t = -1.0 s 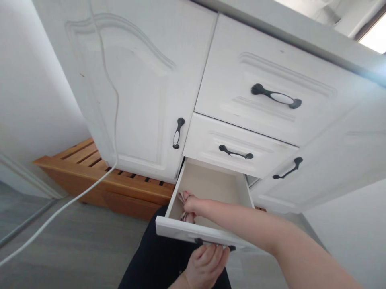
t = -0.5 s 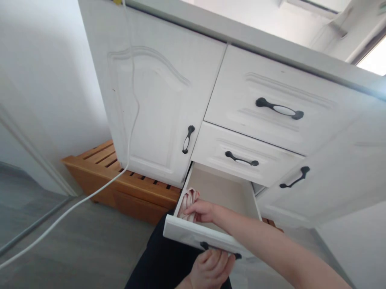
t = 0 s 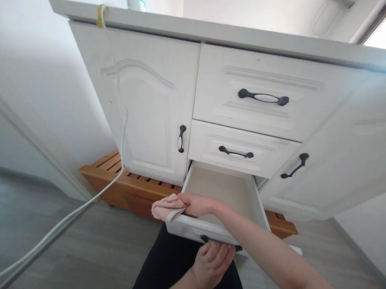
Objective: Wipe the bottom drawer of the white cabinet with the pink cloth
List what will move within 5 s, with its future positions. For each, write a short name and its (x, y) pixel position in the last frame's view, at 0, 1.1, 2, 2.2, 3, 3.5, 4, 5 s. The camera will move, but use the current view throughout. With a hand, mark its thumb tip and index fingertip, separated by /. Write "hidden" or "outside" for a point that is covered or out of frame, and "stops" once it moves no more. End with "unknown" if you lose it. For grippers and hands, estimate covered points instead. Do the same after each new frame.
pink cloth: (167, 208) (264, 284) (257, 181) (231, 176) (216, 176) (249, 192) (202, 181) (217, 199)
white drawer with black handle: (221, 238) (222, 199) (223, 182) stops
left hand: (227, 256)/(234, 251) (224, 217)/(231, 205) (190, 220)/(199, 207) (184, 235)/(191, 222) (190, 245)/(196, 239) (192, 254)/(198, 247) (194, 257)/(198, 249) (191, 256)/(196, 249)
right hand: (178, 217)/(168, 216) (270, 288)/(263, 273) (255, 189)/(259, 176) (229, 181)/(225, 173) (212, 181)/(206, 176) (255, 197)/(245, 188) (206, 182)/(199, 174) (215, 200)/(214, 196)

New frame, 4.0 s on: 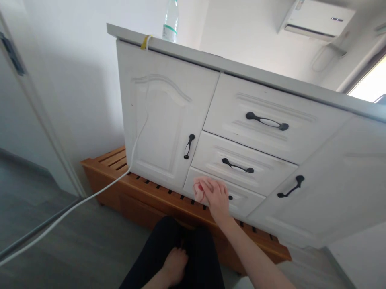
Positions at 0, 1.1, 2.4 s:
pink cloth: (203, 189) (213, 211) (245, 288)
left hand: (182, 271)/(187, 264) (179, 269)/(185, 263) (229, 281)/(227, 248)
right hand: (207, 192)/(201, 182) (211, 211)/(210, 208) (259, 281)/(248, 259)

